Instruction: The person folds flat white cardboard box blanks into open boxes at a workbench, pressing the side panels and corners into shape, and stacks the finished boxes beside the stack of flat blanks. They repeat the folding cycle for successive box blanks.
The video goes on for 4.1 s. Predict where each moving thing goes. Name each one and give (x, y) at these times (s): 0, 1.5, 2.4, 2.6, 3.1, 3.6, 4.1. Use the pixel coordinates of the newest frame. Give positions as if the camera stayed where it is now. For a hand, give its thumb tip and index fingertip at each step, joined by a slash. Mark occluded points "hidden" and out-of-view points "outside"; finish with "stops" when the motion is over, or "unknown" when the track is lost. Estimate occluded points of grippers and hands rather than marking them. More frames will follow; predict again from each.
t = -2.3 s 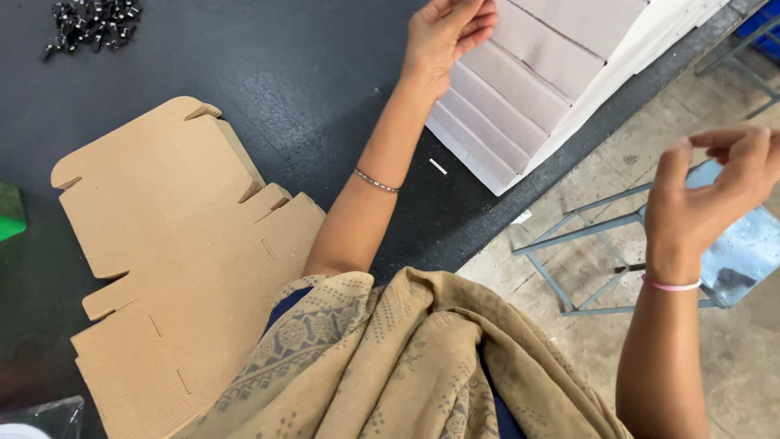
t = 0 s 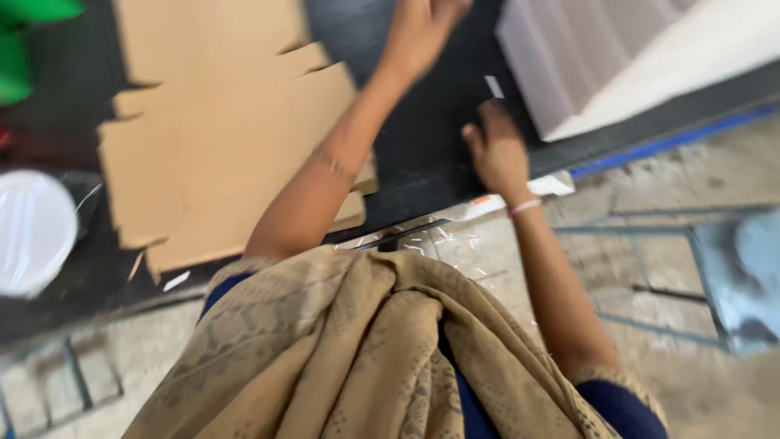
white and brown cardboard box blank: (225, 134) (306, 136) (280, 157) (283, 150) (308, 147) (306, 147) (310, 155)
right hand: (471, 127)/(487, 105) (370, 153)/(376, 139) (265, 221)/(279, 182) (289, 178)/(298, 167) (303, 108)/(314, 89) (266, 105)/(278, 92) (291, 41)/(290, 71)

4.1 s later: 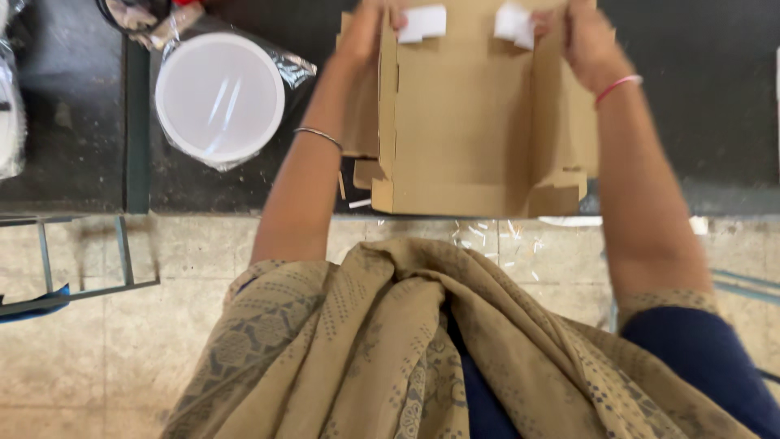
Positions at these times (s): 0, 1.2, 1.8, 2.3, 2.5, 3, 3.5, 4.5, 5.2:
white and brown cardboard box blank: (463, 110) (462, 108) (468, 88) (466, 93) (472, 97) (482, 103) (475, 102) (496, 99) (500, 83)
left hand: outside/(397, 4) (396, 195)/(393, 166) outside (371, 10)/(388, 9) (381, 35)/(386, 24) (418, 54)/(392, 41) (399, 64)/(380, 36) (460, 156)/(455, 139) (445, 153)/(450, 140)
right hand: outside/(538, 14) (483, 183)/(474, 175) (492, 175)/(486, 164) (484, 175)/(477, 168) (472, 179)/(448, 161) (445, 188)/(447, 183) (430, 189)/(448, 178) (469, 164)/(480, 152) (479, 139)/(486, 138)

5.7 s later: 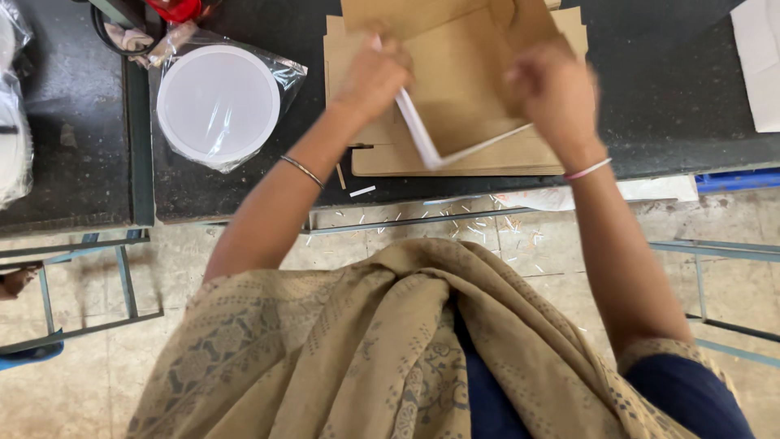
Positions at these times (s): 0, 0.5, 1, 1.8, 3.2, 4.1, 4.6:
white and brown cardboard box blank: (463, 73) (464, 87) (433, 87) (437, 92) (424, 81) (472, 86) (465, 67)
left hand: (400, 84)/(407, 88) (391, 128)/(395, 125) (447, 179)/(422, 149) (441, 181)/(433, 162) (457, 143)/(433, 151) (445, 155)/(440, 151) (446, 125)/(439, 110)
right hand: (512, 84)/(516, 69) (540, 133)/(544, 109) (515, 163)/(508, 136) (513, 143)/(499, 128) (460, 151)/(470, 127) (407, 81)/(404, 66) (568, 136)/(561, 133)

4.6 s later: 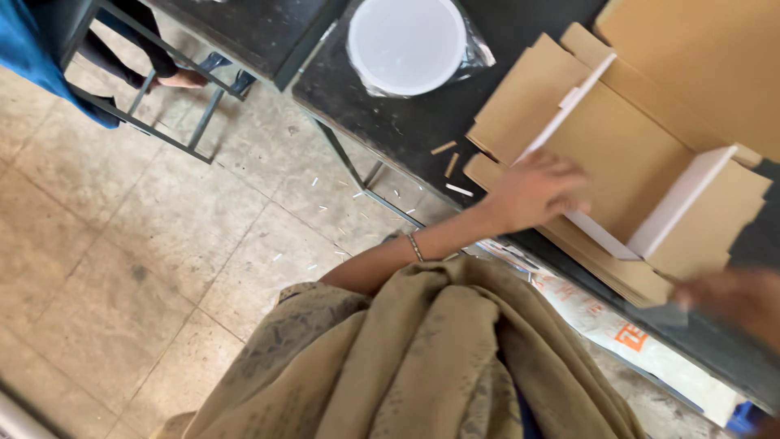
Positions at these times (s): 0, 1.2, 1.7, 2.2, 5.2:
white and brown cardboard box blank: (622, 159) (628, 152) (628, 152) (633, 143) (749, 73)
round white light in plastic wrap: (407, 43) (618, 158) (597, 159) (597, 159) hidden
left hand: (566, 192)/(571, 176) (632, 208)/(675, 204) unknown
right hand: (664, 283)/(658, 275) (566, 326)/(571, 305) outside outside outside

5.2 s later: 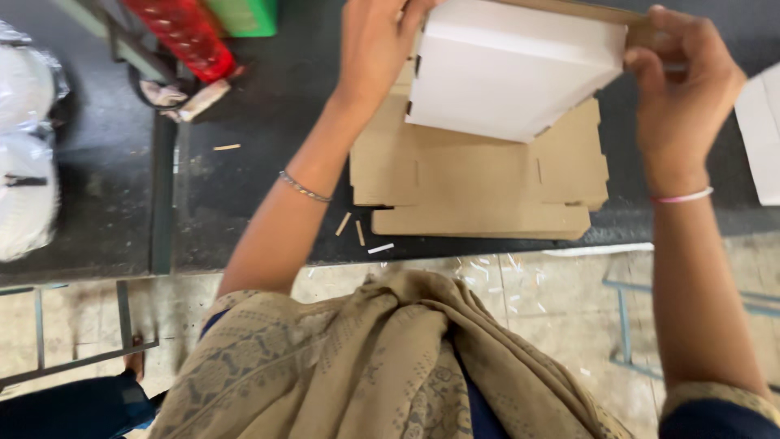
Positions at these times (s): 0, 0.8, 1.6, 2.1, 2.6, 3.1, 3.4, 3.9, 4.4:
white and brown cardboard box blank: (512, 67) (507, 78) (516, 84) (492, 102) (485, 110) (481, 99) (486, 59) (662, 17) (638, 134)
left hand: outside (458, 47)/(427, 21) (484, 71)/(443, 65) (499, 77)/(454, 85) (492, 84)/(448, 83) (484, 75)/(446, 27) (470, 84)/(442, 13) (684, 90)/(704, 25) (600, 268)/(652, 202)
right hand: (641, 61)/(649, 33) (550, 114)/(558, 124) (435, 111)/(440, 107) (431, 148)/(442, 156) (430, 152)/(441, 160) (424, 154)/(430, 159) (411, 203)/(412, 199) (563, 302)/(557, 290) (612, 323)/(598, 303)

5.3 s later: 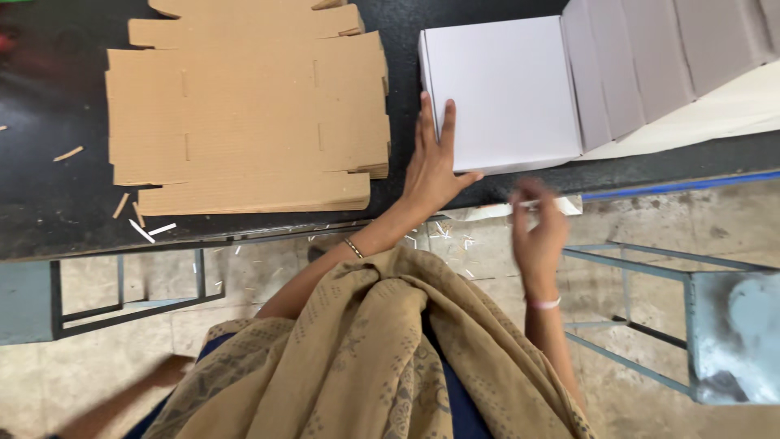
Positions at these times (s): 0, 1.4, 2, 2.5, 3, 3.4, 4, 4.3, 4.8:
white and brown cardboard box blank: (500, 95) (486, 88) (484, 99) stops
white and brown cardboard box blank: (250, 110) (250, 110) (250, 110) (248, 89) (228, 98) (224, 108) (199, 133) (161, 156) (132, 164)
left hand: (481, 176)/(444, 97) (459, 176)/(437, 120) (440, 164)/(420, 117) (91, 125)/(83, 110) (205, 248)/(207, 234) (50, 128)/(42, 110) (104, 217)/(89, 200) (127, 193)/(86, 170) (84, 195)/(60, 171)
right hand: (513, 199)/(520, 186) (486, 150)/(526, 105) (499, 148)/(536, 114) (401, 118)/(423, 93) (408, 126)/(424, 95) (390, 105)/(403, 98) (373, 126)/(392, 113) (365, 130)/(383, 128) (335, 153)/(347, 135)

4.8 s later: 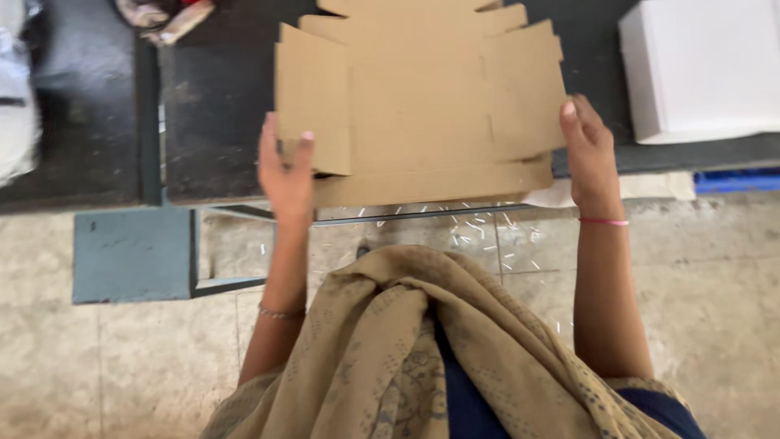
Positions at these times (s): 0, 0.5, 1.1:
left hand: (307, 138)/(277, 115) (311, 171)/(303, 147) (415, 184)/(388, 140)
right hand: (568, 107)/(562, 95) (521, 168)/(517, 143) (427, 168)/(455, 129)

